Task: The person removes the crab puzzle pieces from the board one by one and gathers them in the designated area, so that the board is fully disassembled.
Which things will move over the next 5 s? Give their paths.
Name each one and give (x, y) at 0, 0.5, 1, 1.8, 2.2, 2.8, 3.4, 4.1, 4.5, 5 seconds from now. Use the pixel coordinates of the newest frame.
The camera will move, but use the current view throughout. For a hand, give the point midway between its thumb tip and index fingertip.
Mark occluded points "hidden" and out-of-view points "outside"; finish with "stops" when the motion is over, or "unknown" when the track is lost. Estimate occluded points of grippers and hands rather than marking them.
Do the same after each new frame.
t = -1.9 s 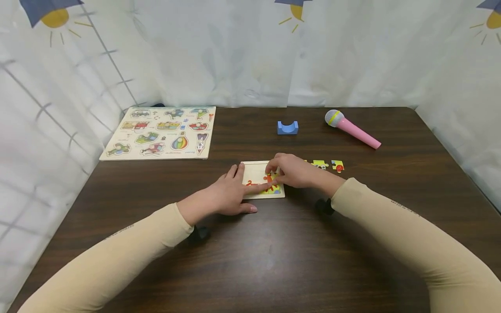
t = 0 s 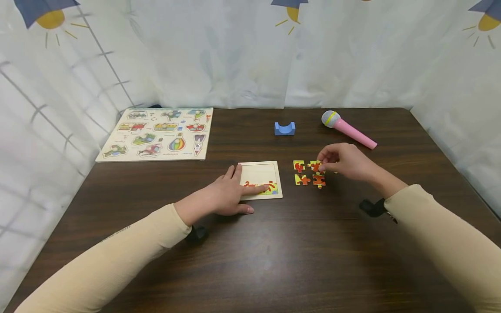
orange and yellow jigsaw edge piece: (318, 168) (336, 180) (336, 181) (336, 181) (336, 181) (337, 180) stops
right hand: (314, 168) (334, 179) (331, 180) (330, 180) (329, 177) (274, 179) (265, 182) (260, 181) (245, 182) (241, 181)

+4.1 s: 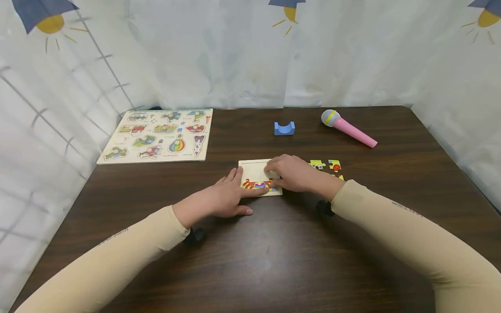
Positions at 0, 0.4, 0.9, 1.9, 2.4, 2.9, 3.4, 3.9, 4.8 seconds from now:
yellow jigsaw corner piece with red crab legs: (248, 185) (248, 185) (248, 184) (294, 180) (303, 196) stops
right hand: (260, 181) (245, 182) (240, 181) (288, 177) (297, 193) stops

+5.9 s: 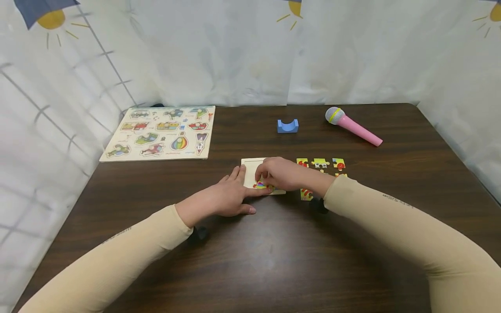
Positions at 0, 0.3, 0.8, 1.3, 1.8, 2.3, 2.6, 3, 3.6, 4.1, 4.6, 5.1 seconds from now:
jigsaw edge piece with rainbow stripes: (261, 185) (261, 185) (262, 185) (270, 176) (323, 185) (328, 195) stops
right hand: (253, 183) (252, 184) (250, 184) (260, 174) (313, 181) (317, 193) (317, 194) (320, 194) (320, 198) (320, 198) (320, 198) (303, 188)

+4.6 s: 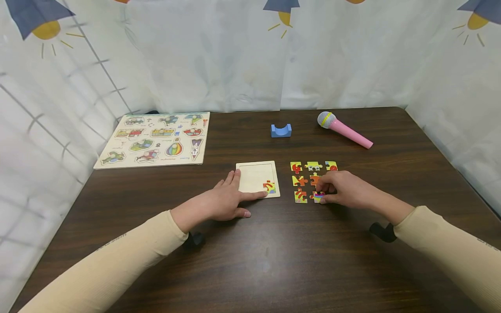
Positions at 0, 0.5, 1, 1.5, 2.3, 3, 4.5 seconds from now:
jigsaw corner piece with red legs and blue patch: (270, 187) (270, 187) (270, 188) (270, 188) (270, 185) (331, 185) (339, 197)
right hand: (313, 200) (296, 191) (263, 190) (263, 191) (263, 184) (326, 184) (332, 195)

